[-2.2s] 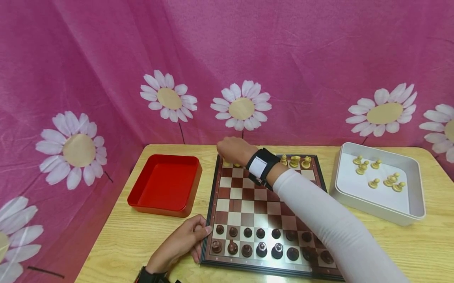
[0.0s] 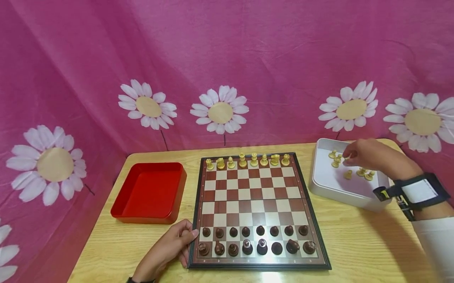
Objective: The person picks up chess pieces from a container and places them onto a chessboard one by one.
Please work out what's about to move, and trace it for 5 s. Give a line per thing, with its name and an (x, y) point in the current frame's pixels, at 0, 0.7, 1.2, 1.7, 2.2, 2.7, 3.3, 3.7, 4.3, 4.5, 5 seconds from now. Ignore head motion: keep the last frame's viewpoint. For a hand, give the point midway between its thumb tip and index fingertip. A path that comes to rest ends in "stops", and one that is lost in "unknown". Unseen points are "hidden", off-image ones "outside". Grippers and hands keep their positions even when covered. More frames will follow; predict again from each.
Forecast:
cream chess pawn: (348, 175) (347, 174) (347, 171) (323, 162) (293, 168) (288, 170) stops
right hand: (343, 162) (343, 173) (344, 168) (320, 162) (293, 166) (287, 169) (288, 168) (312, 157) (331, 161) stops

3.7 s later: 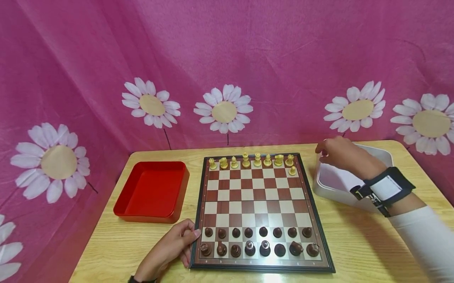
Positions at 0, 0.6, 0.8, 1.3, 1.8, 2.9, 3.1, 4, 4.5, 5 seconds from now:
cream chess pawn: (341, 164) (341, 164) (340, 164) (339, 162) (311, 155) (280, 171) stops
right hand: (317, 158) (336, 162) (336, 163) (336, 162) (310, 155) (279, 171) (281, 167) (339, 152) (342, 159) (342, 159)

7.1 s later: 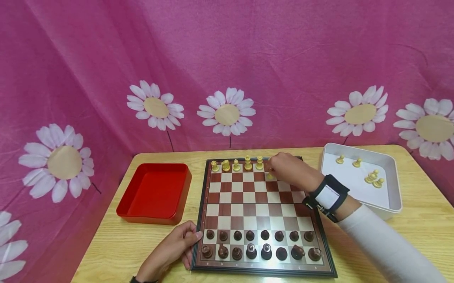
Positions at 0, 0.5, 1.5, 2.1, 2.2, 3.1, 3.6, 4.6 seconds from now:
cream chess pawn: (340, 160) (340, 160) (340, 160) (339, 162) (339, 162) (300, 153) (261, 165) (259, 175)
right hand: (270, 172) (301, 153) (337, 158) (337, 158) (336, 158) (301, 151) (265, 165) (265, 165)

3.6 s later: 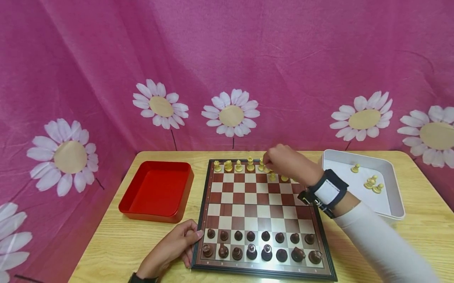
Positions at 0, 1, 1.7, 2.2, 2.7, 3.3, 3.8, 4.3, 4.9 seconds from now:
cream chess pawn: (264, 166) (262, 176) stops
cream chess pawn: (355, 168) (355, 168) (355, 168) (355, 168) (355, 168) (354, 171) (342, 159) (292, 160) (251, 172)
right hand: (268, 167) (268, 167) (332, 154) (352, 163) (354, 167) (351, 168) (338, 160) (292, 160) (252, 171)

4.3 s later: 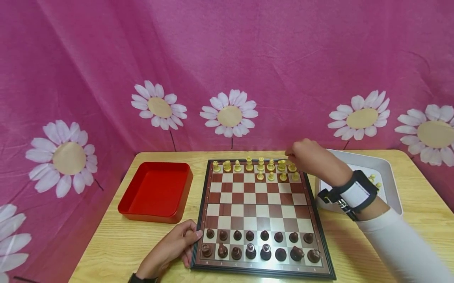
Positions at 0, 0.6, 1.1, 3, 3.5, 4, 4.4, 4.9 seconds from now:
cream chess pawn: (290, 160) (249, 172) (247, 175) stops
right hand: (290, 160) (250, 171) (249, 174) unknown

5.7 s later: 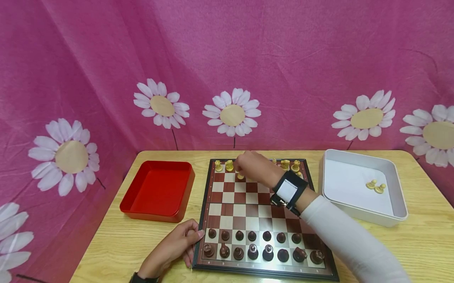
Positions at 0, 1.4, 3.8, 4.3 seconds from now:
right hand: (242, 172) (288, 156) unknown

